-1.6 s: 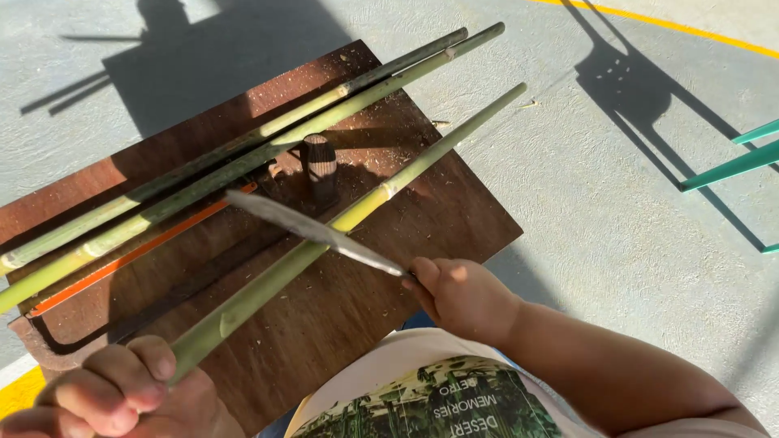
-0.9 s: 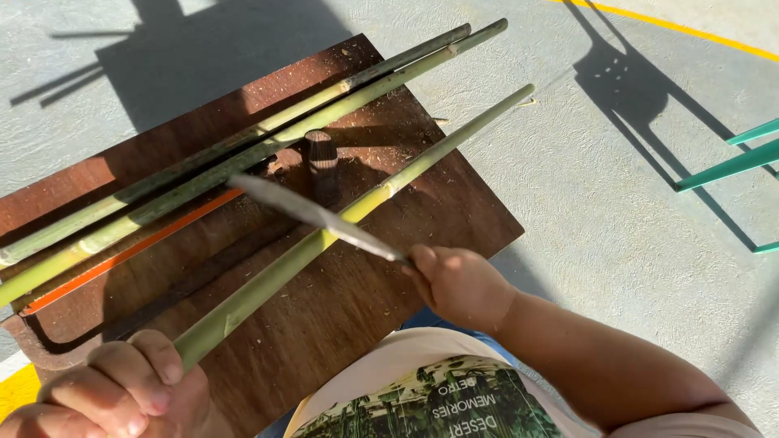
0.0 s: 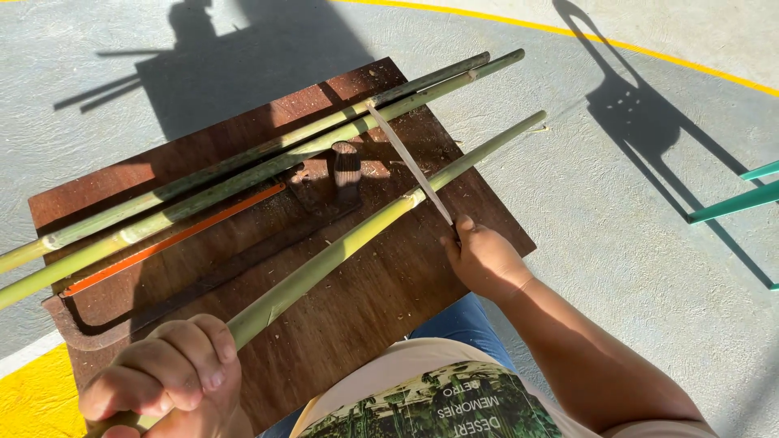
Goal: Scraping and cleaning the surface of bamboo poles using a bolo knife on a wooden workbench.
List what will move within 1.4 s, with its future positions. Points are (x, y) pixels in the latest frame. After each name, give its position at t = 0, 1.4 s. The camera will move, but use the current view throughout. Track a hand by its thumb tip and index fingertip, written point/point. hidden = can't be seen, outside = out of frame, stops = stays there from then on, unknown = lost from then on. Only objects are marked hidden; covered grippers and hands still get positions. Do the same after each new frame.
bolo knife: (424, 183) (407, 214)
left hand: (105, 426)/(159, 409) (217, 389)/(198, 420)
right hand: (446, 240)/(465, 233) (442, 270)/(453, 263)

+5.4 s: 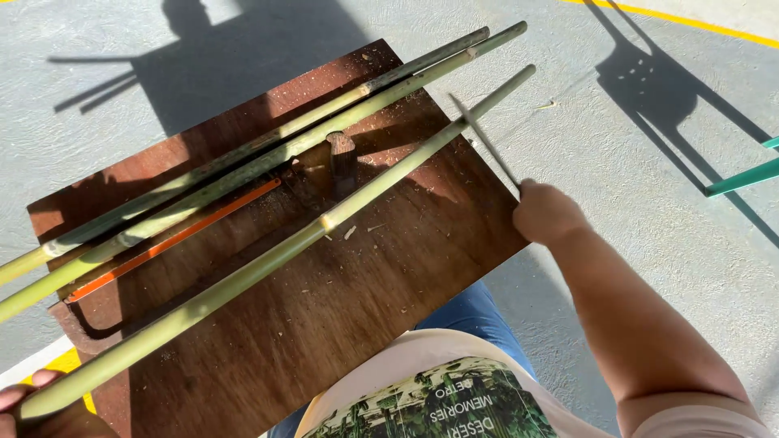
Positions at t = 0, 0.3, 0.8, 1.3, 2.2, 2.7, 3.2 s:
green bamboo pole: hidden (286, 229) (290, 218) (302, 229) (305, 221) (292, 220) hidden
bolo knife: (497, 156) (438, 184) (274, 308) (377, 170) (304, 219) (347, 207) (412, 157)
right hand: (521, 212)/(520, 203) (465, 244)/(462, 215) (354, 312)/(373, 290) (398, 225)/(415, 236) (359, 247)/(381, 257) (383, 246)/(406, 249) (408, 219)/(428, 234)

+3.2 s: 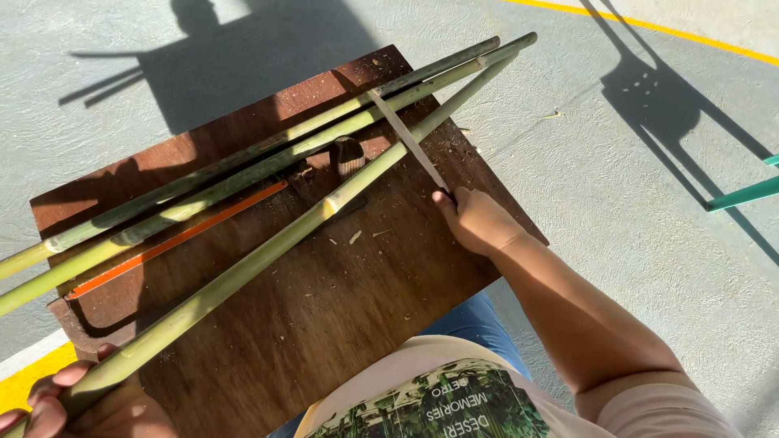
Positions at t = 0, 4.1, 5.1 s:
bolo knife: (420, 156) (510, 123) hidden
right hand: (414, 217)/(433, 233) (465, 169)/(473, 178) unknown

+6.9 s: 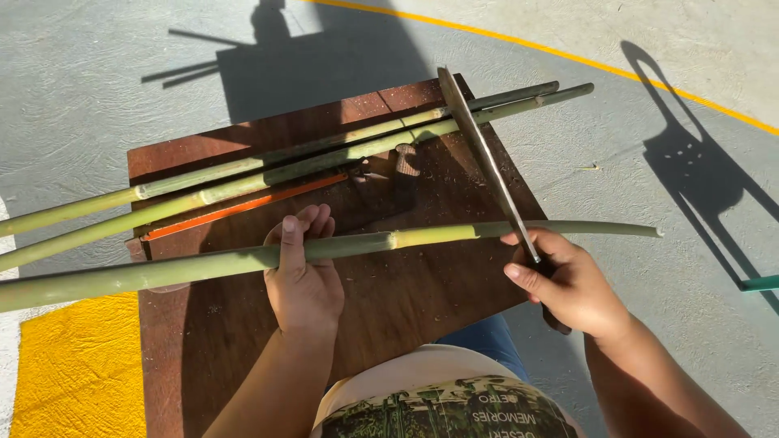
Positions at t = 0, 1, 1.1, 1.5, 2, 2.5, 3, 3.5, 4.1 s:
green bamboo pole: (286, 254) (350, 249) (345, 253) (342, 259) (362, 275) (367, 261) (375, 277) (329, 248) (346, 250)
bolo knife: (502, 195) (378, 281) (396, 245) (459, 180) (396, 235) (436, 197) (397, 240) (435, 208) (461, 184)
left hand: (291, 221)/(297, 221) (290, 285)/(310, 296) (271, 279)/(302, 293) (271, 280)/(308, 294) (297, 310)/(318, 327) (312, 305)/(324, 324) (323, 312)/(332, 325) (276, 275)/(274, 275) (306, 282)/(298, 271)
right hand: (507, 272)/(505, 244) (431, 318)/(431, 289) (441, 285)/(450, 280) (466, 240)/(477, 253) (455, 257)/(470, 263) (460, 247)/(475, 258) (448, 259)/(466, 265) (466, 248)/(481, 257) (479, 232)/(489, 219)

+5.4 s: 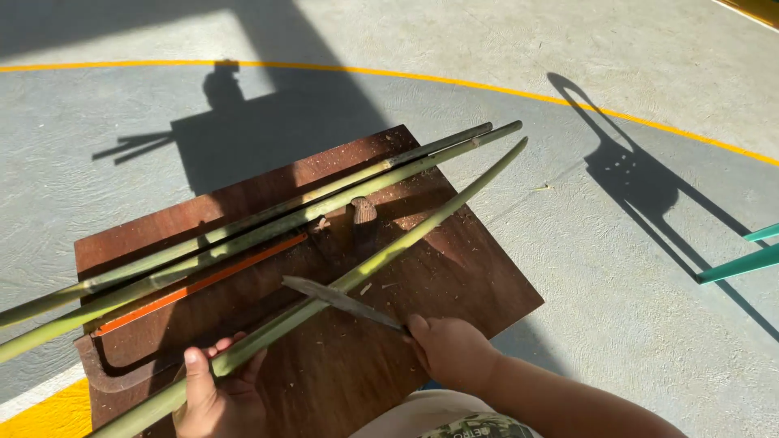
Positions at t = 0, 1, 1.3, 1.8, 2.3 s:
green bamboo pole: (286, 322) (284, 348) (310, 336) (338, 333) (314, 339)
bolo knife: (363, 310) (324, 337) (367, 281) (391, 280) (440, 249)
left hand: (191, 357)/(206, 357) (194, 353)/(240, 361) (223, 365)/(265, 375) (269, 387)/(284, 404) (207, 363)/(201, 381)
right hand: (412, 333)/(423, 326) (406, 348)/(401, 330) (434, 307)/(435, 310) (426, 319)/(429, 317) (447, 291)/(469, 294)

